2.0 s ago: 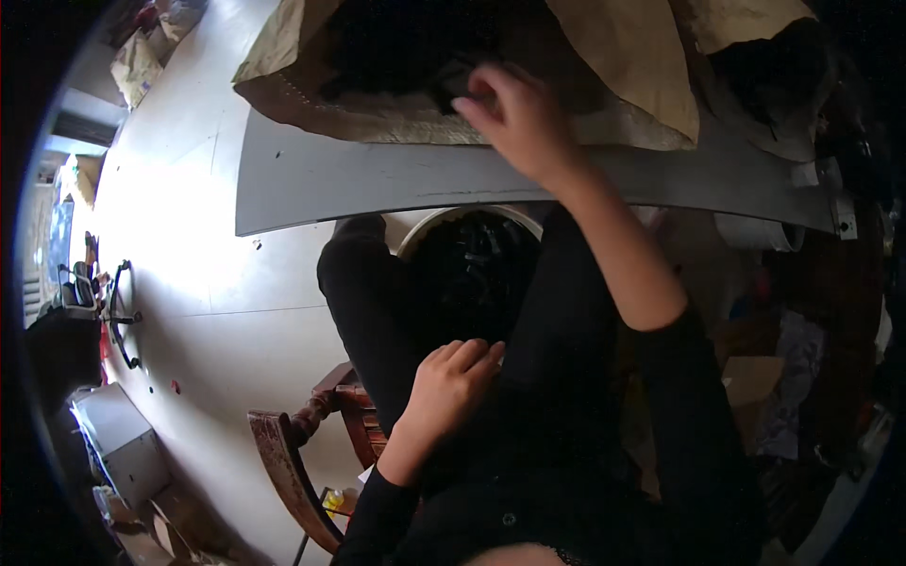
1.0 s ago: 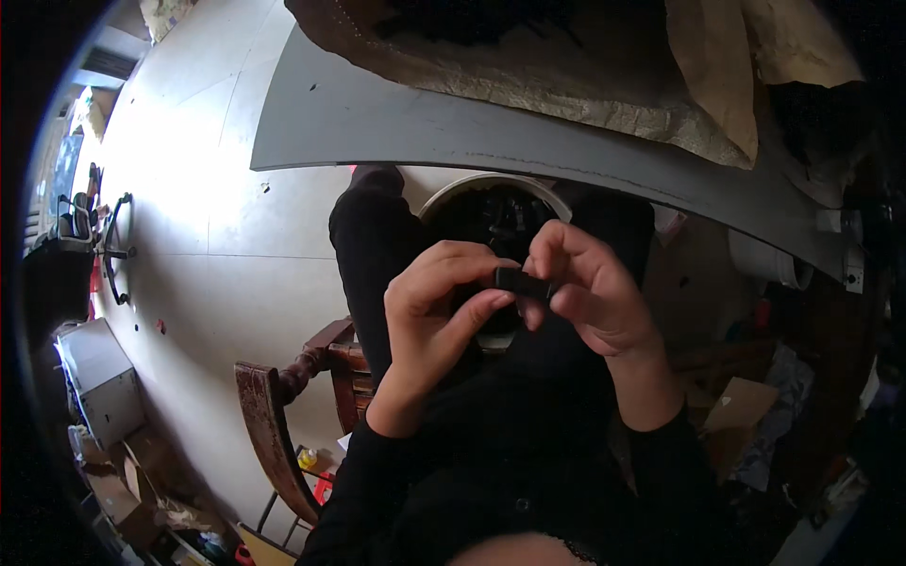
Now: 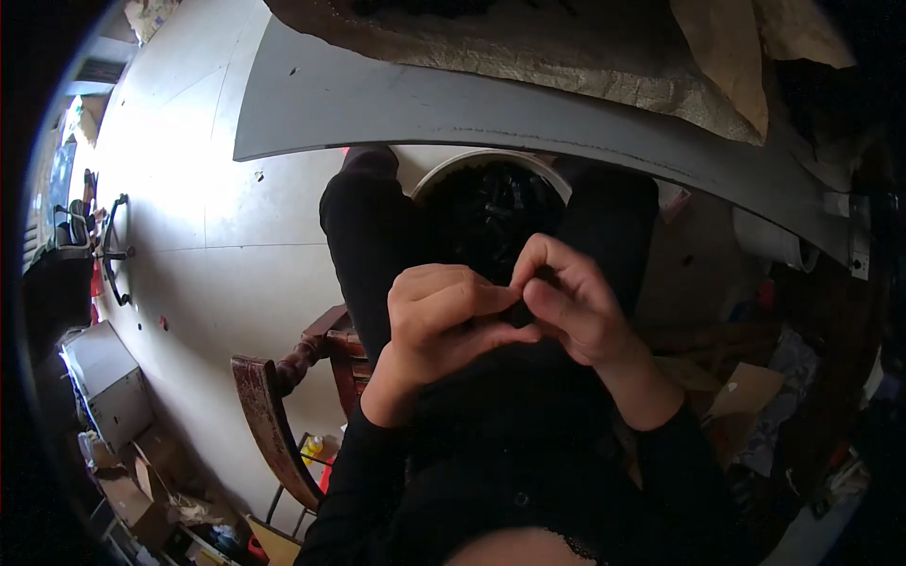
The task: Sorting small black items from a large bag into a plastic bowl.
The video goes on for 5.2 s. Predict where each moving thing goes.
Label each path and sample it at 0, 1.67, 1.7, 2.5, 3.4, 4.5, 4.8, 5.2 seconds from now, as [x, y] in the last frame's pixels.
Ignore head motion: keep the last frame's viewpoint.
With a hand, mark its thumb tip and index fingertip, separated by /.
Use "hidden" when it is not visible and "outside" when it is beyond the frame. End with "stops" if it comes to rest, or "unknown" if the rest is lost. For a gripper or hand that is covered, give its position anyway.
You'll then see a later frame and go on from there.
small black plastic part with stem: hidden hidden hidden [495, 241] [515, 291] hidden hidden hidden
left hand: [530, 342]/[507, 302] [486, 142]/[491, 122] [483, 145]/[490, 125] [490, 259]/[480, 235] [511, 308]/[501, 274] [405, 176]/[408, 169] [431, 177]/[414, 168] [440, 169]/[431, 170]
right hand: [549, 292]/[519, 284] [511, 117]/[512, 89] [518, 117]/[518, 89] [515, 260]/[510, 224] [535, 251]/[511, 262] [586, 237]/[577, 217] [634, 237]/[635, 230] [655, 237]/[653, 232]

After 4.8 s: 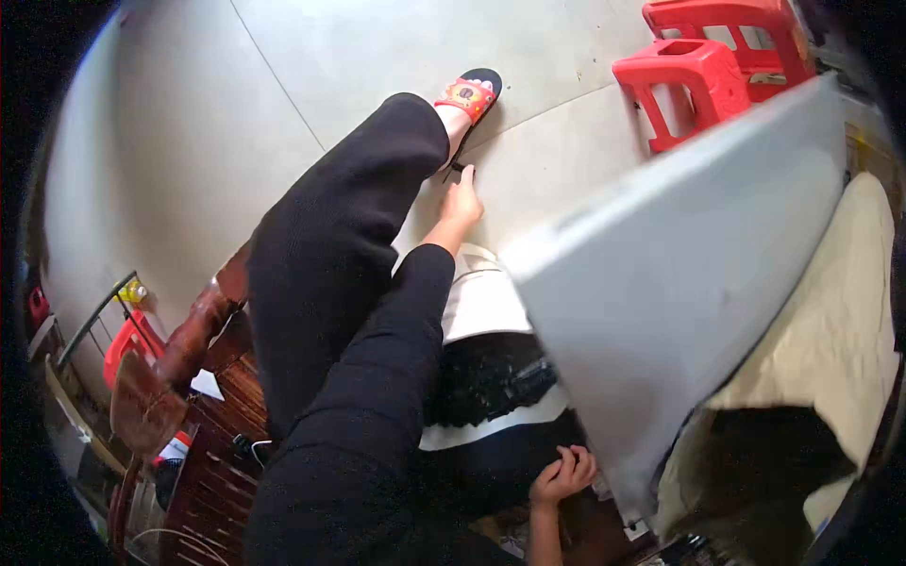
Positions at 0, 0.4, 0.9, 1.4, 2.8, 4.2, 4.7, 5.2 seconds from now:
small black plastic part with stem: [457, 167] [470, 164] [557, 359] outside outside hidden hidden hidden
left hand: [473, 198]/[469, 168] [481, 190]/[473, 179] [518, 320]/[524, 295] [490, 548]/[512, 546] outside/[462, 565] outside/[568, 543] [535, 556]/[554, 551] outside/[541, 548]
right hand: [559, 459]/[562, 449] [564, 457]/[565, 450] [553, 459]/[557, 447] [500, 553]/[505, 540] outside/[446, 556] outside/[571, 544] [559, 554]/[561, 545] outside/[556, 556]

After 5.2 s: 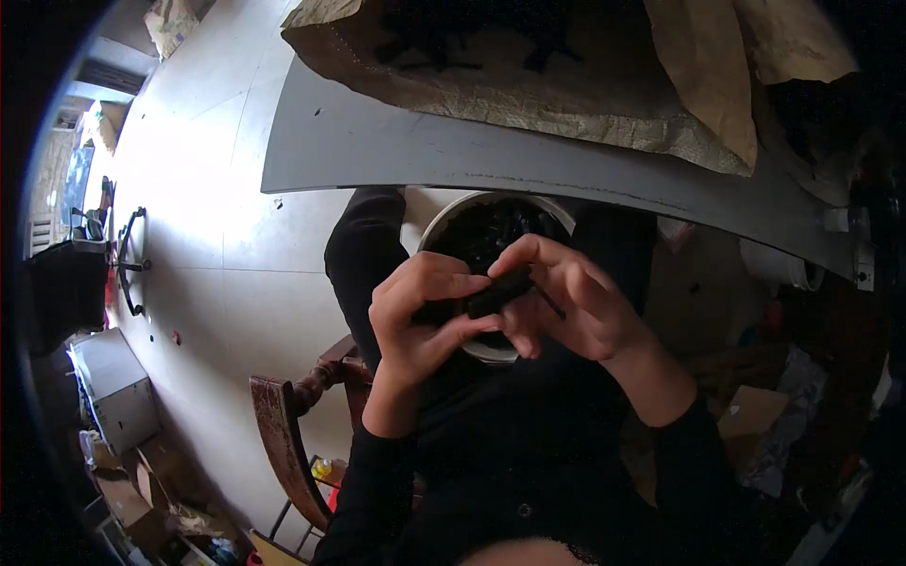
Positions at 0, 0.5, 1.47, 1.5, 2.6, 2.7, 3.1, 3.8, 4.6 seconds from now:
small black plastic part with stem: [500, 293] [503, 376] [498, 355] [498, 355] hidden hidden hidden hidden hidden
small black plastic part with stem: hidden hidden hidden hidden [491, 315] [489, 329] [501, 372] hidden hidden
left hand: [512, 333]/[479, 284] [510, 395]/[501, 363] [515, 370]/[503, 351] [516, 357]/[511, 333] [509, 337]/[490, 299] [504, 352]/[491, 312] [504, 405]/[500, 360] [507, 330]/[491, 288] [504, 330]/[505, 297]
right hand: [535, 266]/[507, 281] [516, 386]/[491, 370] [516, 358]/[529, 338] [521, 304]/[533, 288] [522, 292]/[495, 281] [513, 320]/[488, 307] [514, 381]/[500, 381] [512, 322]/[511, 283] [523, 307]/[531, 301]

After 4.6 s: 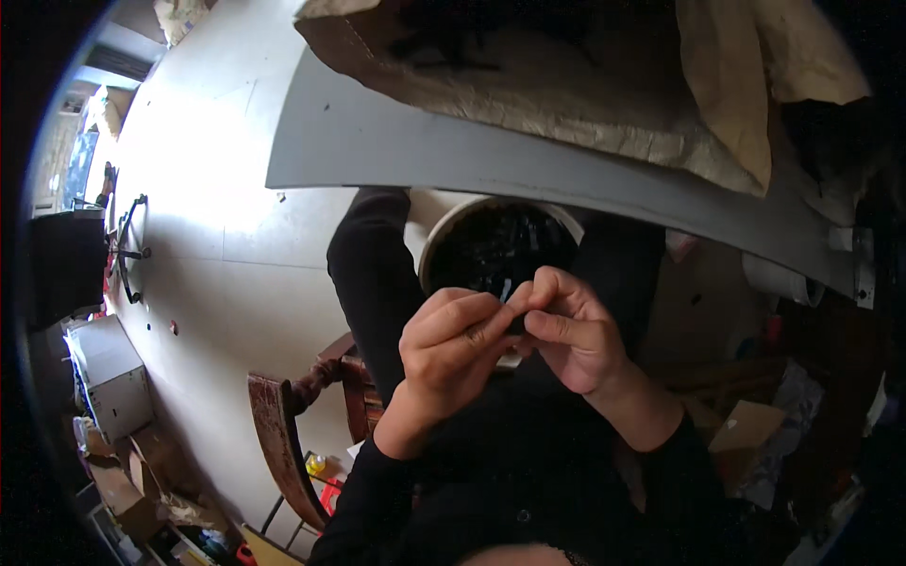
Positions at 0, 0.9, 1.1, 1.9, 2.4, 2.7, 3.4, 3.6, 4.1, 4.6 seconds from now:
small black plastic part with stem: hidden [486, 258] [496, 280] [507, 303] [498, 371] [412, 291] hidden hidden hidden hidden
small black plastic part with stem: hidden hidden hidden hidden hidden hidden [528, 112] [494, 190] [507, 269] [527, 291]
left hand: [511, 338]/[515, 306] [471, 265]/[471, 225] [488, 290]/[487, 262] [520, 336]/[491, 292] [498, 397]/[495, 353] [381, 284]/[413, 277] [487, 240]/[485, 231] [493, 206]/[484, 188] [506, 286]/[507, 244] [517, 324]/[500, 275]
right hand: [534, 317]/[541, 311] [536, 266]/[518, 269] [534, 277]/[514, 266] [558, 278]/[508, 283] [505, 377]/[503, 365] [418, 79]/[406, 54] [557, 119]/[527, 91] [520, 194]/[502, 164] [518, 279]/[519, 258] [551, 254]/[514, 269]

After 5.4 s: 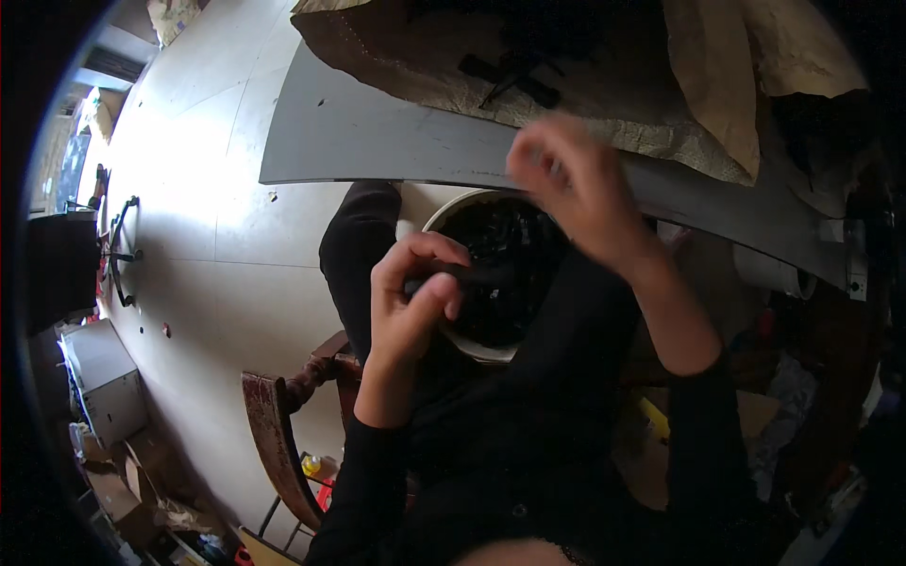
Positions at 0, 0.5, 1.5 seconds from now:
small black plastic part with stem: [537, 89] [536, 162] [500, 272]
left hand: [459, 289]/[462, 264] [498, 240]/[475, 216] [504, 298]/[503, 247]
right hand: [516, 179]/[519, 162] [551, 135]/[537, 147] [522, 265]/[515, 263]

